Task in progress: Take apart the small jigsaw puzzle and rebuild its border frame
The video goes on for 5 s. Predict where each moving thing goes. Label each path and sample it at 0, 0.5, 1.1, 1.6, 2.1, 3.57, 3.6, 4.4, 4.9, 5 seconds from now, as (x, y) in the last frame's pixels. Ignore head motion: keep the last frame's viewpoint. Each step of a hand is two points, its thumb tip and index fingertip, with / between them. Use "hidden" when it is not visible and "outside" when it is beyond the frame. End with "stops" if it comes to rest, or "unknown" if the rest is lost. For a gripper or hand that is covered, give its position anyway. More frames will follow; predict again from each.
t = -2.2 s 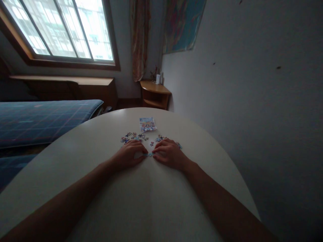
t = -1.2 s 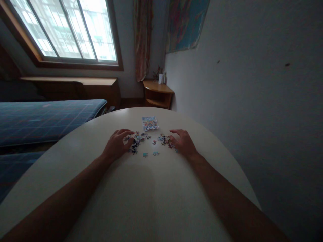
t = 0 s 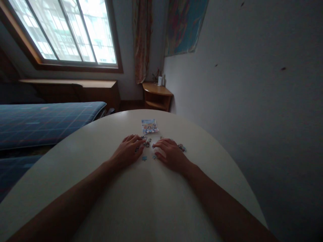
light blue puzzle border section: (144, 159) (144, 159) (144, 159) (144, 159) hidden hidden hidden (151, 158) stops
left hand: (143, 147)/(147, 142) (138, 149)/(144, 139) (142, 157)/(149, 145) (141, 155)/(144, 152) (145, 158)/(146, 157) (145, 159)/(146, 161) (145, 159)/(146, 161) (147, 160)/(150, 161) (147, 159)/(149, 159) (147, 159)/(152, 155)
right hand: (156, 153)/(152, 147) (151, 164)/(144, 153) (151, 162)/(147, 147) (151, 163)/(146, 154) (150, 159)/(149, 156) (153, 163)/(145, 158) (153, 163)/(145, 158) (160, 159)/(160, 157) (165, 148)/(164, 143) (165, 148)/(163, 139)

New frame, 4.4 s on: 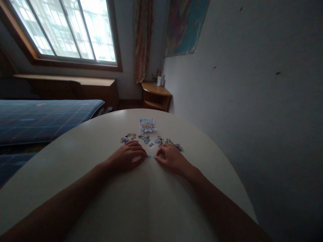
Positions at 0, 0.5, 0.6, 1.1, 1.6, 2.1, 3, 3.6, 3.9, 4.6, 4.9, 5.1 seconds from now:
blue puzzle corner piece: hidden hidden hidden hidden hidden (178, 149) (176, 150) (169, 157) stops
left hand: (144, 158)/(147, 159) (144, 157)/(146, 158) (144, 157)/(150, 154) (144, 157)/(150, 151) (144, 159)/(152, 155) stops
right hand: (157, 158)/(158, 156) (162, 147)/(161, 142) (162, 147)/(161, 138) (165, 143)/(165, 141) (166, 147)/(162, 138) (179, 143)/(179, 141) (179, 152)/(175, 150) (171, 160)/(166, 156) (172, 161)/(164, 157) (173, 162)/(166, 160) (172, 160)/(165, 160) (173, 157)/(164, 157)

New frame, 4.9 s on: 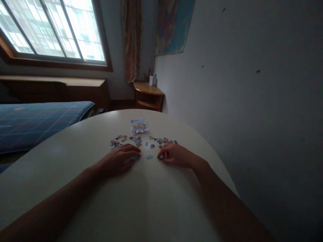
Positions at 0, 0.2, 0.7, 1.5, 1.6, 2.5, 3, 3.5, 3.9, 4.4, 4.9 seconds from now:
blue puzzle corner piece: (160, 159) (160, 159) (160, 159) (158, 159) (158, 158) (155, 157) stops
left hand: (134, 159)/(142, 158) (135, 160)/(142, 157) (133, 160)/(142, 157) (128, 160)/(142, 157) (128, 160)/(142, 156) (136, 169)/(151, 160) (137, 170)/(151, 160) (137, 169)/(151, 160) (137, 169)/(151, 160) (137, 169)/(151, 160) (137, 168)/(152, 157)
right hand: (164, 159)/(158, 160) (165, 157)/(156, 157) (164, 158)/(158, 157) (162, 160)/(158, 158) (161, 159)/(157, 158) (157, 157)/(155, 156) (158, 157)/(155, 155) (157, 157)/(155, 155) (157, 158)/(154, 155) (158, 158)/(154, 158) (156, 159)/(153, 158)

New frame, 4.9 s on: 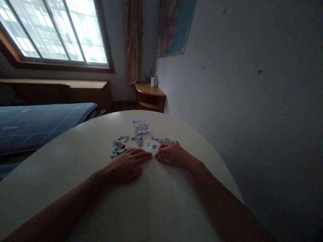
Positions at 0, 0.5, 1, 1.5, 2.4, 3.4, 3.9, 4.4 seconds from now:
left hand: (139, 169)/(154, 158) (130, 153)/(135, 153) (122, 146)/(126, 143) (121, 144)/(123, 140) (124, 149)/(124, 141) (123, 162)/(124, 156) (123, 161)/(125, 157) (131, 161)/(130, 161)
right hand: (158, 160)/(155, 158) (180, 143)/(183, 144) (177, 147)/(179, 146) (171, 141)/(172, 140) (165, 143)/(165, 138) stops

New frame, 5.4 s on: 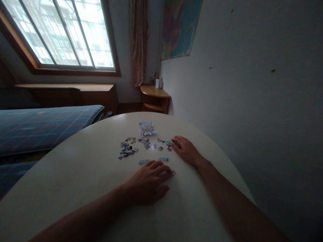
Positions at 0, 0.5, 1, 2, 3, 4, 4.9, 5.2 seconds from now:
left hand: (167, 189)/(176, 177) (167, 189)/(177, 176) (134, 151)/(136, 144) (121, 140)/(120, 138) (126, 144)/(125, 145) (129, 149)/(130, 147) stops

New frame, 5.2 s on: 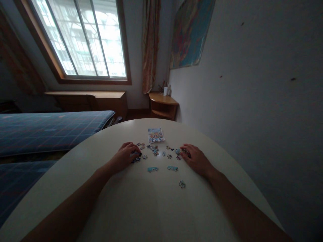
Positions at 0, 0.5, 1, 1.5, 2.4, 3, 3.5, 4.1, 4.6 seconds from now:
left hand: (138, 154)/(140, 154) (138, 155)/(139, 153) (138, 151)/(139, 152) (134, 147)/(136, 146) (136, 151)/(137, 148) (144, 155)/(146, 152) (152, 164)/(156, 161) (153, 166)/(157, 163) (152, 165)/(157, 164)
right hand: (181, 153)/(180, 149) (181, 153)/(180, 148) (181, 153)/(180, 149) (181, 153)/(180, 149) (179, 152)/(178, 152) (179, 153)/(179, 152) (181, 152)/(178, 150) (182, 153)/(179, 149) (192, 150)/(188, 148)

